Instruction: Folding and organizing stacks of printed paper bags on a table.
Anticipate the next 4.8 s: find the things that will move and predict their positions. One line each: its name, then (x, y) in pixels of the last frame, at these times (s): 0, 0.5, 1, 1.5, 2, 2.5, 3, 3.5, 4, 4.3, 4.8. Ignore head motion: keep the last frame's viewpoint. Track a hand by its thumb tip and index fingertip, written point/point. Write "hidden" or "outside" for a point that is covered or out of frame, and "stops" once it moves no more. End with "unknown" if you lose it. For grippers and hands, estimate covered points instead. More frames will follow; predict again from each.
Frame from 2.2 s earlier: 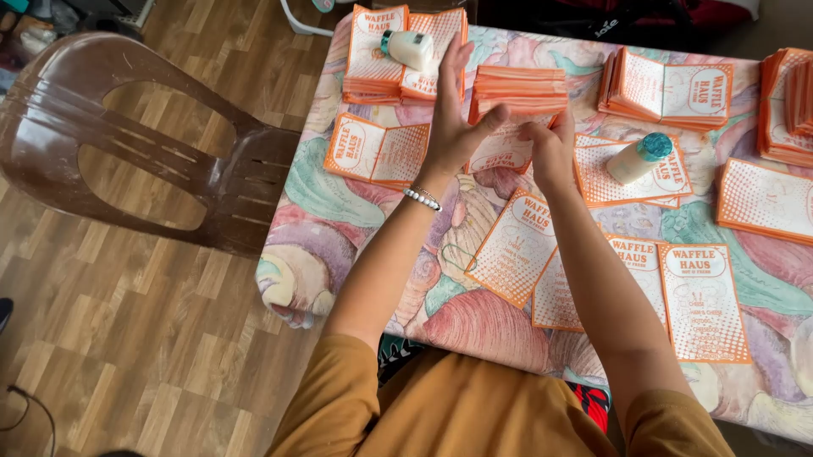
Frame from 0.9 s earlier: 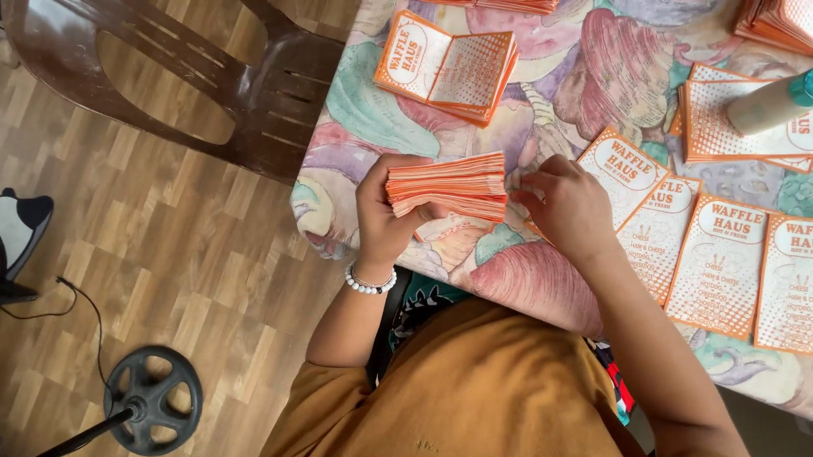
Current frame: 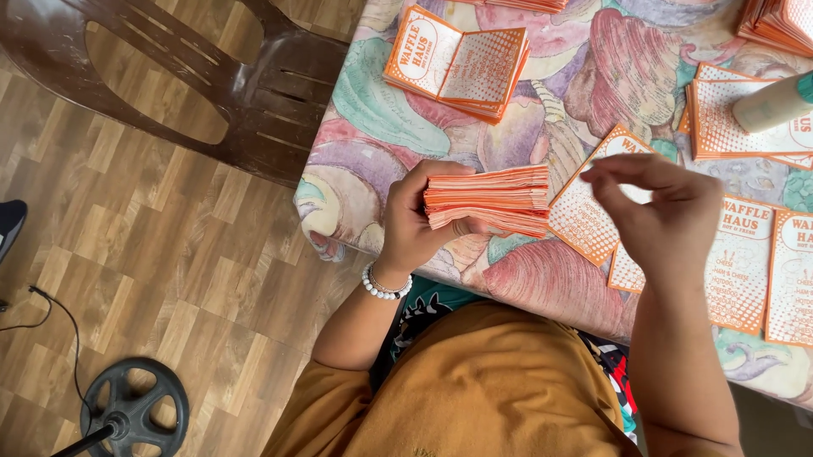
stack of orange-and-white paper bags: (489, 201) (487, 203) (490, 203) (485, 202) (538, 202) (485, 199) (479, 202) (486, 216) (493, 202) stops
green rubber band: hidden (638, 174) (574, 202) (518, 192) (485, 214) (452, 237) (448, 145) hidden hidden hidden hidden
left hand: (486, 225)/(467, 175) (485, 230)/(466, 175) (487, 229)/(467, 173) (449, 265)/(434, 145) (525, 238)/(504, 200) (402, 306)/(416, 234) (389, 292)/(410, 210) (406, 294)/(429, 234) (467, 221)/(452, 193) (468, 228)/(450, 203) (460, 229)/(437, 185)
right hand: (598, 178)/(590, 172) (655, 195)/(689, 131) (544, 282)/(563, 158) (511, 231)/(519, 161) (512, 224)/(521, 151) (515, 225)/(500, 149) (515, 239)/(474, 159) (521, 251)/(486, 146) (519, 246)/(503, 117) (505, 249)/(548, 129) (519, 225)/(571, 133)

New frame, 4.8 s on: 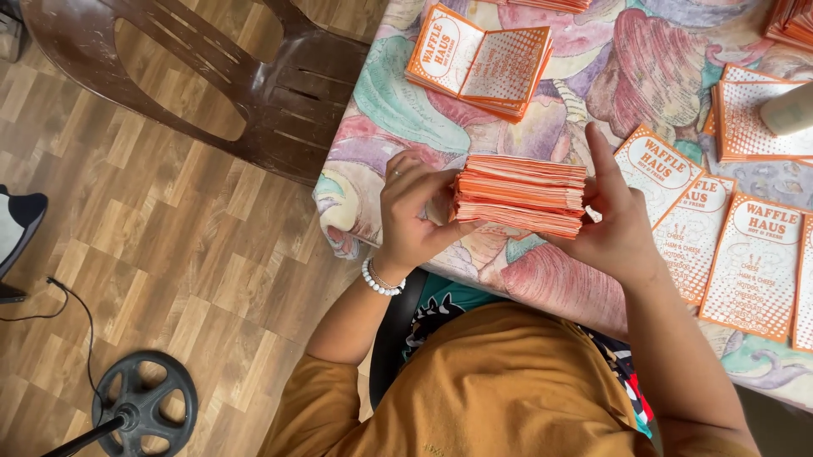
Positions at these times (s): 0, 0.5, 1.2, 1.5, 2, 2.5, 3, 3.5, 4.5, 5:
stack of orange-and-white paper bags: (521, 197) (514, 191) (522, 196) (522, 197) (586, 227) (517, 230) (518, 243) (541, 234) (702, 339) (779, 331)
green rubber band: hidden hidden hidden hidden (517, 244) (500, 232) (522, 240) (544, 234) (652, 306) hidden
left hand: (485, 221)/(462, 178) (478, 207)/(473, 191) (500, 221)/(478, 174) (495, 212)/(464, 210) (525, 268)/(517, 225) (454, 239)/(463, 225) (465, 210)/(469, 178) (488, 223)/(496, 210) (675, 336)/(665, 305) (731, 327)/(703, 310)
right hand: (541, 222)/(597, 128) (531, 238)/(617, 141) (520, 229)/(532, 204) (527, 225)/(547, 217) (566, 251)/(601, 206) (531, 258)/(574, 157) (565, 230)/(579, 199) (652, 199)/(586, 179) (756, 361)/(774, 258) outside

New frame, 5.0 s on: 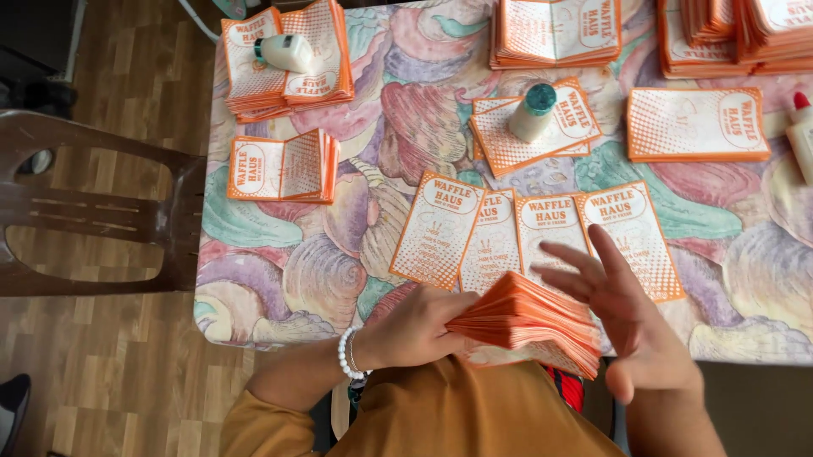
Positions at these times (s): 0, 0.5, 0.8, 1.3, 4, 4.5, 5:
stack of orange-and-white paper bags: (523, 326) (433, 342) (411, 336) (389, 309) hidden hidden (349, 286)
orange-and-white paper bag bundle with dark band: hidden hidden hidden hidden outside outside (773, 251)
left hand: (484, 337)/(470, 326) (382, 349)/(385, 319) (374, 333)/(371, 305) (387, 333)/(378, 313) unknown
right hand: (593, 377)/(581, 233) (434, 311)/(426, 310) (417, 357)/(414, 311) (419, 336)/(418, 301) outside unknown

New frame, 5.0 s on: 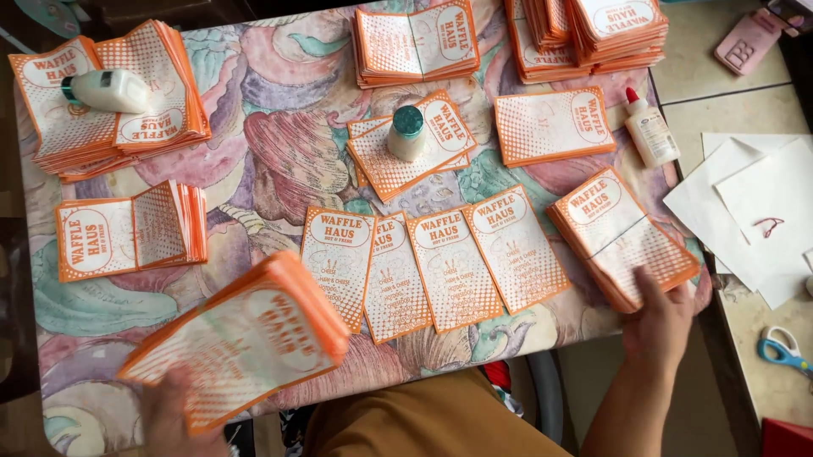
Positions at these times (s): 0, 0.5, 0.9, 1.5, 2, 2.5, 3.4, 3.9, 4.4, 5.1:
stack of orange-and-white paper bags: (239, 345) (446, 317) (442, 328) (435, 348) (556, 217) (622, 98) outside outside hidden hidden
green rubber band: (235, 352) (449, 318) (445, 331) (435, 350) hidden hidden hidden hidden hidden hidden
orange-and-white paper bag bundle with dark band: (621, 239) (590, 302) (590, 302) (590, 302) (590, 302) (590, 302) (590, 302) (590, 302) (590, 302) (581, 300)
left hand: (178, 371)/(168, 326) (385, 333)/(378, 301) (349, 419)/(363, 309) (330, 410)/(345, 325) (368, 285)/(374, 219) (268, 335)/(279, 297) (286, 345)/(284, 319) (307, 343)/(296, 319) (313, 347)/(315, 328) (341, 362)/(345, 342)
right hand: (649, 269)/(666, 248) (499, 349)/(497, 250) (468, 329)/(506, 283) (485, 359)/(507, 306) (618, 221)/(615, 197) unknown

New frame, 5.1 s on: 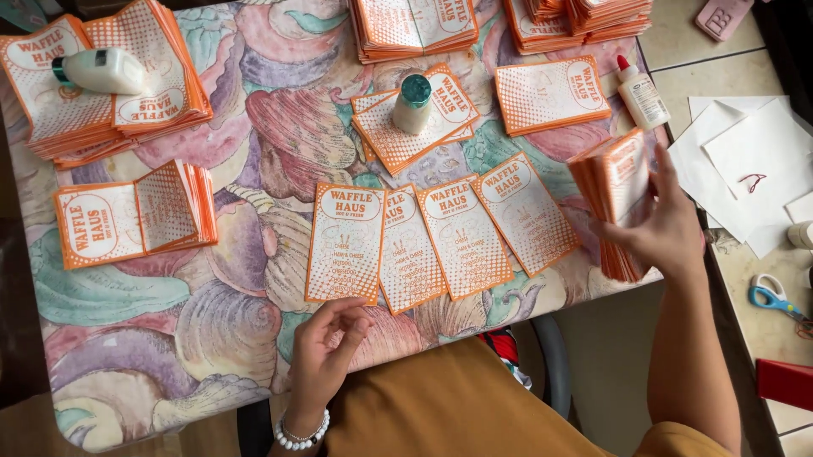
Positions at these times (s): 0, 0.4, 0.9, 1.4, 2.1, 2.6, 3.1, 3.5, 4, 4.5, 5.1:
orange-and-white paper bag bundle with dark band: (616, 203) (280, 358) outside outside outside outside outside outside outside outside outside
left hand: (366, 320)/(367, 302) (326, 410)/(283, 303) outside/(169, 410) outside outside outside outside outside outside (204, 442)/(183, 448) outside/(156, 446)
right hand: (589, 227)/(657, 144) (357, 394)/(389, 258) (252, 443)/(244, 312) (244, 455)/(246, 415) (245, 409)/(245, 418) (265, 431)/(263, 444) (246, 428)/(239, 424) (244, 425)/(231, 424) (244, 425)/(259, 426) (223, 438)/(205, 435) (247, 418)/(220, 296)

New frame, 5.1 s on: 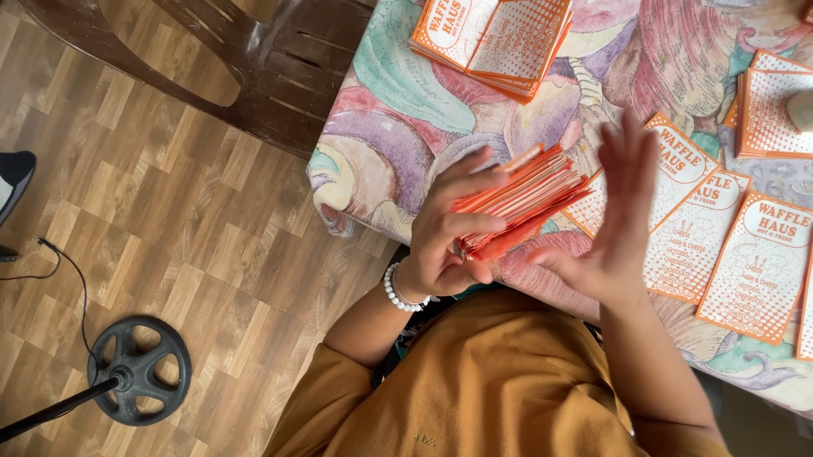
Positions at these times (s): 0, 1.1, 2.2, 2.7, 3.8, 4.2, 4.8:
orange-and-white paper bag bundle with dark band: (521, 203) (516, 207) (496, 233) (505, 234) (527, 228) (532, 229) (544, 223)
left hand: (481, 272)/(500, 221) (463, 211)/(445, 168) (459, 188)/(450, 159) (484, 180)/(485, 156) (520, 171)/(509, 141) (520, 171)/(508, 143) (497, 176)/(499, 154)
right hand: (531, 259)/(636, 134) (543, 250)/(558, 236) (504, 187)/(489, 160) (507, 187)/(501, 158) (588, 259)/(579, 255) (608, 259)/(591, 237) (575, 273)/(609, 233)

